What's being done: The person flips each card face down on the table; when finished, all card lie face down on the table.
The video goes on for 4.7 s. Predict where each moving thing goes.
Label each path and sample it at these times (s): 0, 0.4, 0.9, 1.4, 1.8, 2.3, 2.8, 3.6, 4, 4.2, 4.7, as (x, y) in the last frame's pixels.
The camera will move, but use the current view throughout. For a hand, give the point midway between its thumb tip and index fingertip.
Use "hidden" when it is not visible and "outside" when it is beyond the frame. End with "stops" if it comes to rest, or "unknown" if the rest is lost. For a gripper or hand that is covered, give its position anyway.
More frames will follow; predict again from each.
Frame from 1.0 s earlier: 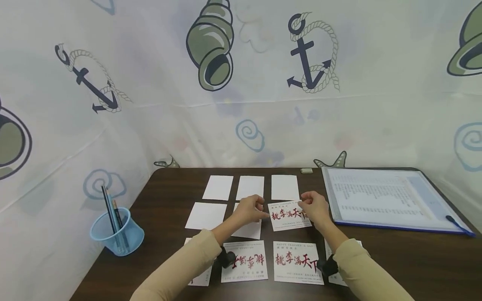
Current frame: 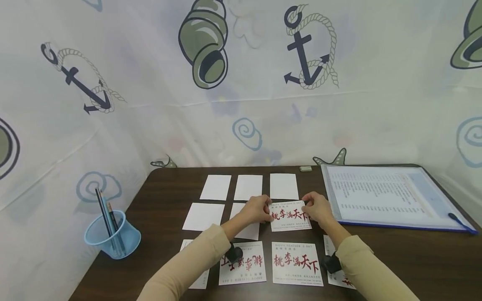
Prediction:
white card with red calligraphy: (290, 216) (290, 215) (287, 212) (281, 209) (282, 208) (283, 208) (286, 198) (287, 211) (288, 219) stops
left hand: (265, 211) (265, 211) (266, 200) (263, 194) (268, 192) (278, 185) (263, 192) (263, 212) (263, 216) (264, 223) (262, 226)
right hand: (297, 204) (298, 202) (297, 199) (274, 204) (266, 210) (278, 207) (298, 201) (299, 214) (300, 221) stops

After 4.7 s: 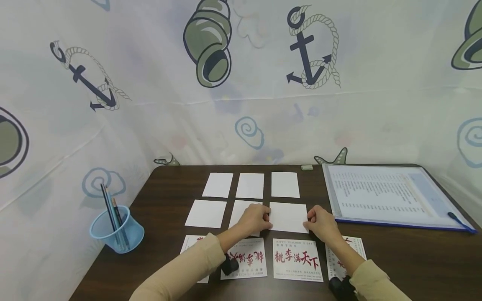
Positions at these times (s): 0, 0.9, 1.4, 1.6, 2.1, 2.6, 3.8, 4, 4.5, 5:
white card with red calligraphy: (195, 257) (195, 257) (193, 258) (194, 257) (192, 261) (195, 253) (211, 219) (209, 216) (212, 213) (207, 223)
left hand: (263, 224) (197, 228) (185, 241) (184, 242) (184, 241) (188, 230) (199, 205) (200, 202) (195, 206) (189, 223)
right hand: (301, 221) (227, 231) (206, 242) (206, 242) (207, 243) (212, 234) (199, 233) (202, 230) (219, 216) (216, 228)

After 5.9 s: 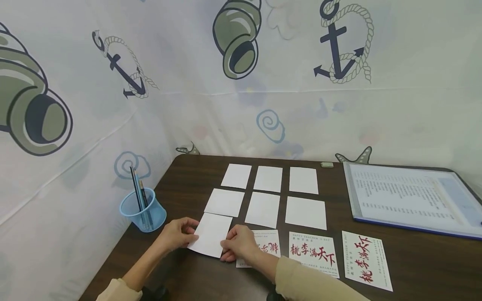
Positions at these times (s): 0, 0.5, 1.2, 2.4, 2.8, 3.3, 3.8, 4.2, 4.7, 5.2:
white card with red calligraphy: (258, 249) (258, 249) (258, 249) (261, 249) (260, 248) (260, 231) (264, 213) (257, 210) (259, 208) (253, 236)
left hand: (192, 232) (194, 231) (194, 231) (238, 238) (239, 230) (241, 214) (245, 204) (250, 197) (236, 204) (233, 229)
right hand: (217, 242) (217, 243) (235, 229) (270, 237) (271, 232) (258, 224) (246, 228) (256, 217) (269, 214) (265, 242)

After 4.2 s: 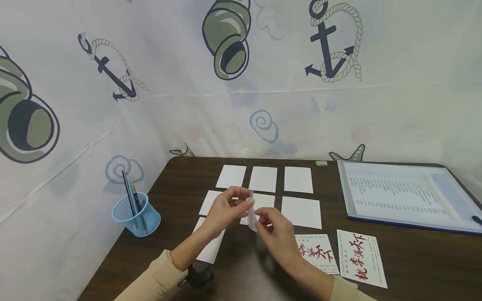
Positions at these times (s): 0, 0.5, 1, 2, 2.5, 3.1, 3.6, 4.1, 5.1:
white card with red calligraphy: (252, 212) (254, 209) (249, 238) (247, 248) stops
white card with red calligraphy: (313, 253) (313, 253) (313, 253) (313, 253) (313, 253) (313, 251) (314, 250) (312, 251) (298, 211)
left hand: (244, 198) (231, 206) (228, 231) (224, 243) (249, 234) (284, 241) (285, 241) (284, 237) (278, 208)
right hand: (250, 219) (264, 215) (261, 244) (261, 255) (289, 232) (319, 239) (320, 238) (321, 235) (282, 229)

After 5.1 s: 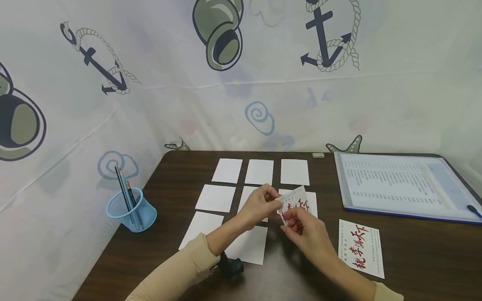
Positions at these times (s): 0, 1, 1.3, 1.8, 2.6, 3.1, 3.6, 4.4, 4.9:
white card with red calligraphy: (293, 206) (291, 201) (293, 210) (295, 239) (297, 246) stops
left hand: (274, 202) (266, 199) (266, 208) (267, 236) (269, 242) (277, 233) (326, 227) (336, 230) (337, 230)
right hand: (278, 223) (305, 204) (307, 213) (308, 240) (311, 248) (320, 231) (365, 230) (367, 233) (370, 234)

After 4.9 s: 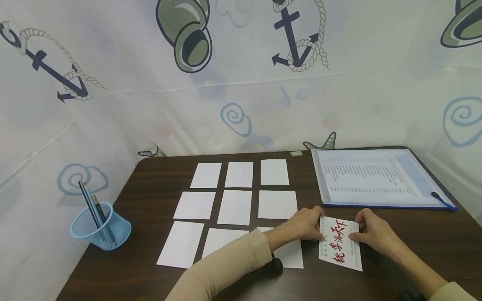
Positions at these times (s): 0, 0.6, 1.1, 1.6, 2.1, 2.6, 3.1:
white card with red calligraphy: (340, 243) (334, 242) (327, 235) (320, 219) (323, 212) (324, 207) (330, 232)
left hand: (316, 227) (310, 220) (305, 214) (303, 207) (302, 200) (300, 211) (305, 232)
right hand: (347, 229) (337, 219) (326, 215) (307, 234) (329, 214) (335, 208) (339, 234)

